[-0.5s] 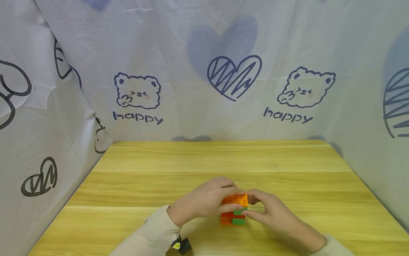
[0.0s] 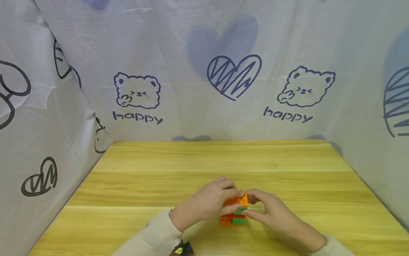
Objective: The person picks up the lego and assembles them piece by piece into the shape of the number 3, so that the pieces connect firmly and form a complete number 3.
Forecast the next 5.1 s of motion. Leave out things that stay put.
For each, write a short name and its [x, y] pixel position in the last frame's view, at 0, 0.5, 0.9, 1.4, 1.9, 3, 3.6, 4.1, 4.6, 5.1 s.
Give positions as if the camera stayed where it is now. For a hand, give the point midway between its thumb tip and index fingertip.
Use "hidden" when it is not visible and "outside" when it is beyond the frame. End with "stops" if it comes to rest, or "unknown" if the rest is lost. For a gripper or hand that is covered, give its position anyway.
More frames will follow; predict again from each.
flat orange lego plate: [236, 201] [236, 201] [234, 199] [234, 199] [234, 199] [234, 198] [235, 189] [235, 180] [233, 177] [234, 176]
green, red and orange lego assembly: [235, 217] [234, 217] [234, 216] [234, 216] [234, 216] [234, 215] [235, 211] [236, 203] [235, 201] [235, 199]
left hand: [240, 198] [239, 198] [232, 197] [222, 197] [221, 204] [221, 208] [223, 202] [224, 196] [223, 193] [223, 192]
right hand: [238, 200] [238, 201] [238, 201] [237, 201] [236, 202] [238, 200] [240, 191] [240, 184] [238, 181] [238, 181]

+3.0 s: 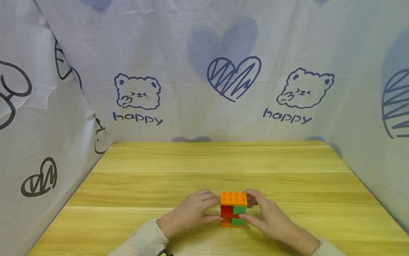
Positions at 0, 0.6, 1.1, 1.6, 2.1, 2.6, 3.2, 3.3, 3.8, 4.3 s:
flat orange lego plate: [234, 198] [234, 189] [235, 181] [233, 178] [234, 177] [233, 180] [232, 182] stops
green, red and orange lego assembly: [234, 216] [234, 211] [235, 204] [234, 202] stops
left hand: [221, 208] [223, 203] [224, 197] stops
right hand: [238, 201] [239, 192] [240, 184] [237, 182] [237, 181] [236, 183] stops

